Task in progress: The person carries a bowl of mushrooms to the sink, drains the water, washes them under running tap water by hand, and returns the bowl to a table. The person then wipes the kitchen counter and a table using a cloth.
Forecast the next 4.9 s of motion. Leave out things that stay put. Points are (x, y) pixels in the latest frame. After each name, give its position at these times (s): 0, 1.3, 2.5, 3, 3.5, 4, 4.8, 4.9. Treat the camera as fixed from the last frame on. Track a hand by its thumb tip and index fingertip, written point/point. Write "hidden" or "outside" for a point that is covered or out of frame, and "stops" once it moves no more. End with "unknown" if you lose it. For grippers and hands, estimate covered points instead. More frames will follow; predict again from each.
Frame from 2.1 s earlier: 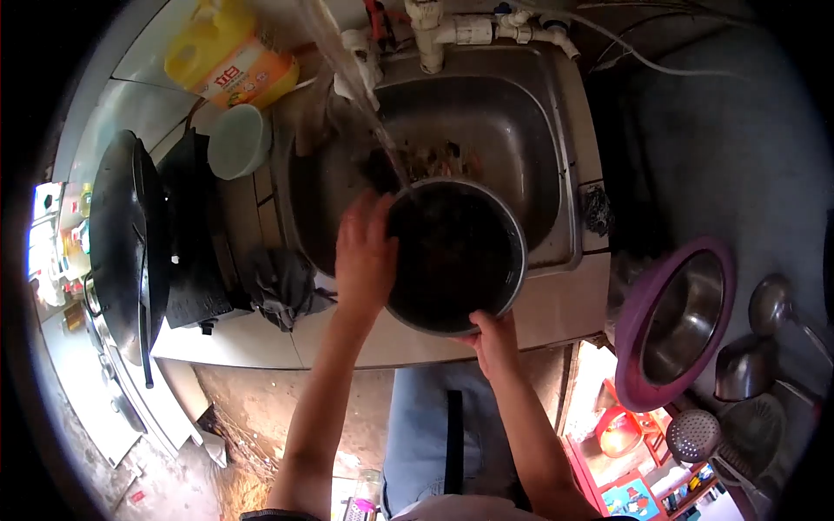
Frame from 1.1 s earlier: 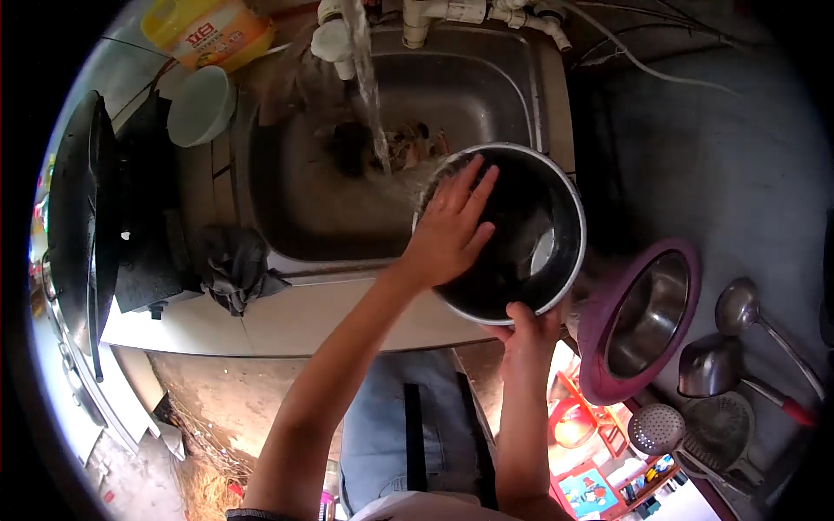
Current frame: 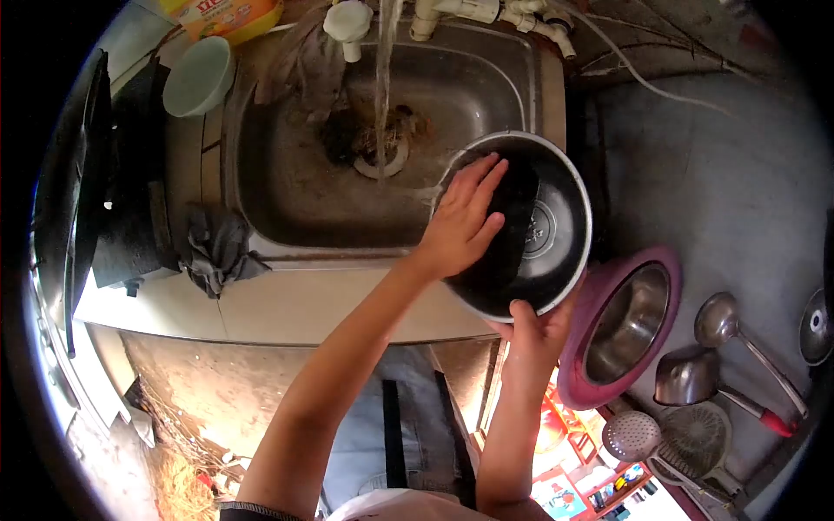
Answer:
round metal bowl: (512, 227) (492, 173) (486, 176) (403, 173) (390, 164) (422, 148) stops
dark mushrooms: (508, 228) (493, 191) (489, 187) (356, 161) (374, 168) (408, 174) (416, 174) (426, 175)
left hand: (501, 215)/(501, 163) (499, 162)/(484, 109) (514, 158)/(497, 110) (301, 165)/(317, 129) (349, 180)/(365, 128) (366, 189)/(427, 128) (397, 165)/(392, 149) (418, 166)/(406, 145)
right hand: (516, 309)/(574, 266) (505, 267)/(582, 202) (513, 265)/(585, 177) (428, 266)/(458, 229) (416, 277)/(450, 240) (440, 255)/(464, 219) (436, 257)/(454, 217) (452, 272)/(466, 227)

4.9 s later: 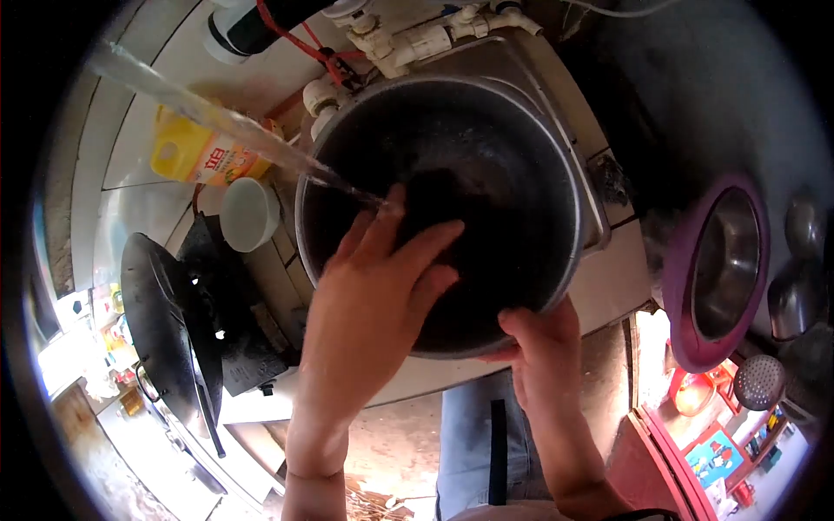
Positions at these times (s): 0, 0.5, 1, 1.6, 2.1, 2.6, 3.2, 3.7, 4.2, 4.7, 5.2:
round metal bowl: (439, 216) (453, 212) (454, 206) (466, 213) (454, 230) (456, 240) (441, 246) (474, 230) (448, 226) (393, 233) (406, 277)
dark mushrooms: (456, 241) (447, 225) (450, 217) (468, 221) (465, 236) (467, 231) (443, 240) (482, 231) (449, 217) (394, 220) (406, 273)
left hand: (433, 256)/(420, 238) (202, 293)/(219, 254) (395, 270)/(358, 187) (437, 213)/(420, 216) (443, 280)/(469, 225) (496, 289)/(429, 247) (471, 274)/(443, 265) (404, 246)/(414, 233) unknown
right hand: (506, 316)/(513, 266) (562, 372)/(558, 309) (562, 360)/(573, 286) (536, 329)/(548, 261) (516, 339)/(532, 268) (521, 344)/(547, 267) (517, 354)/(533, 268) (549, 324)/(547, 266) (528, 319)/(518, 265) (478, 323)/(471, 270) (498, 387)/(497, 325)

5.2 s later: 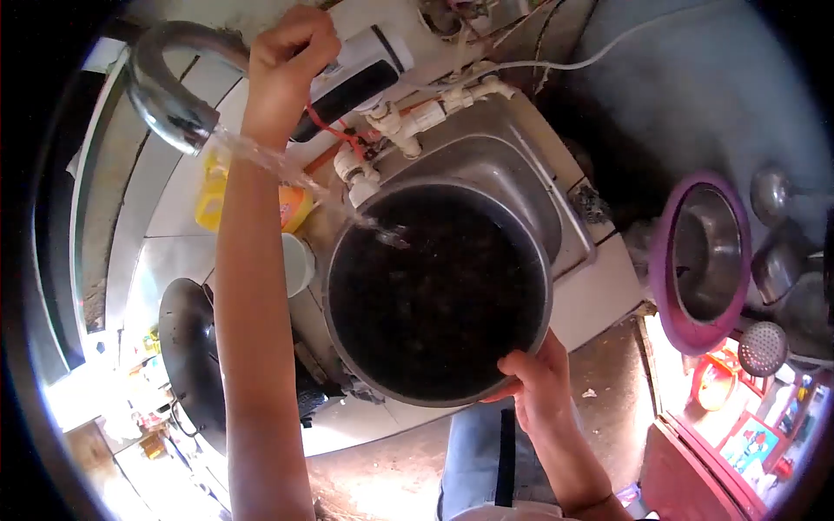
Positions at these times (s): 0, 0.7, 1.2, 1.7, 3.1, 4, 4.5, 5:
round metal bowl: (438, 292) (650, 453) outside outside outside outside stops
dark mushrooms: (438, 289) (652, 449) outside outside outside outside stops
left hand: (319, 43)/(321, 50) (349, 155)/(351, 115) (610, 444)/(582, 440) outside outside outside outside outside
right hand: (509, 358)/(502, 319) (655, 518)/(667, 488) outside outside outside stops

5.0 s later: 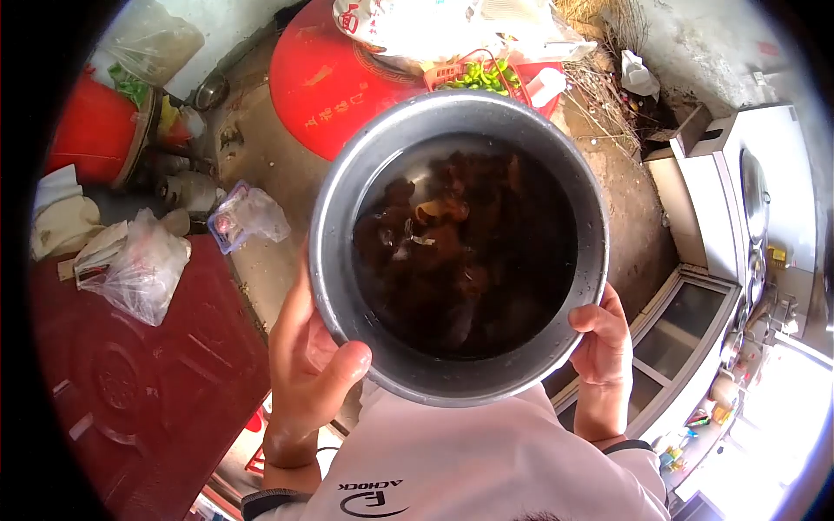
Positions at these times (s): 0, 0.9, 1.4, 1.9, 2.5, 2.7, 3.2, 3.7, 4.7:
round metal bowl: (459, 247) (433, 209) (403, 167) (390, 131) (393, 130) (393, 130) (393, 130) (393, 130) hidden
dark mushrooms: (456, 247) (428, 203) (402, 166) (389, 129) (390, 131) (390, 131) (390, 131) hidden hidden
left hand: (373, 345)/(328, 226) (312, 260)/(321, 253) (391, 387)/(391, 381) (368, 340)/(368, 332) (367, 330)/(374, 331) (358, 278)/(365, 284) (363, 267)/(361, 277) (420, 303)/(411, 306) (576, 397)/(570, 391)
right hand: (572, 317)/(562, 268) (494, 240)/(485, 220) (439, 182)/(434, 173) (416, 150)/(415, 140) (535, 241)/(531, 241) (556, 302)/(552, 305) (446, 402)/(442, 398) (409, 432)/(407, 427) (503, 482)/(503, 478)

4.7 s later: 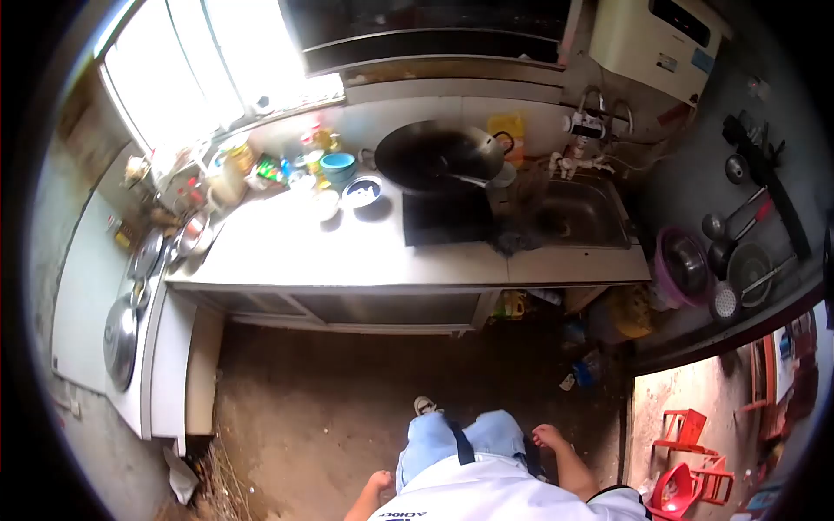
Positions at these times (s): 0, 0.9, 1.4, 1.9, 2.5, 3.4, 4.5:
grey cloth: (513, 238) (510, 241) (594, 261) (605, 246) (420, 261) (462, 264) (616, 253)
left hand: (389, 471)/(392, 476) (447, 379)/(450, 384) (481, 303)/(482, 307) (445, 339)/(443, 343) (423, 374)/(427, 376) (369, 355)/(375, 356) (453, 344)/(456, 345)
right hand: (535, 430)/(531, 433) (501, 247)/(506, 237) (588, 267)/(594, 262) (613, 245)/(619, 246) (421, 252)/(414, 254) (466, 277)/(455, 263) (611, 256)/(615, 243)

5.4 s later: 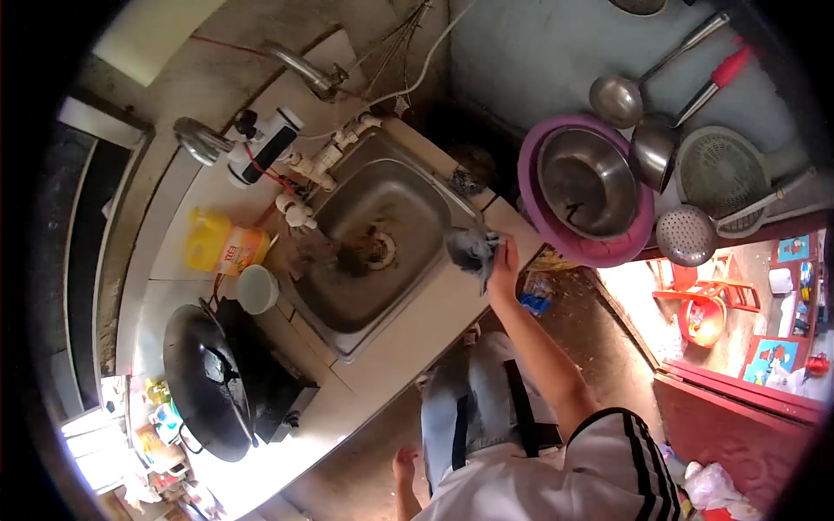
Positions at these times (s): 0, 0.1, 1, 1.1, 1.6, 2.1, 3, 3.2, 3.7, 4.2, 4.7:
grey cloth: (472, 253) (470, 275) (327, 279) (327, 268) (320, 269) (336, 256) (557, 300) (689, 354) (754, 379) (752, 228) (723, 167)
left hand: (407, 450)/(411, 446) (393, 445)/(396, 440) (316, 277)/(290, 264) (314, 271)/(295, 253) (299, 236)/(308, 235) (327, 227)/(327, 226) (566, 275)/(566, 273) (700, 332)/(697, 346) (762, 366)/(756, 371) (760, 217)/(758, 220) (713, 142)/(715, 150)
right hand: (497, 238)/(492, 233) (503, 255)/(483, 251) (342, 260)/(326, 272) (339, 251)/(329, 261) (325, 267)/(321, 283) (328, 278)/(338, 268) (542, 317)/(538, 306) (680, 367)/(673, 372) (754, 389)/(750, 382) (746, 227)/(746, 229) (731, 178)/(728, 169)

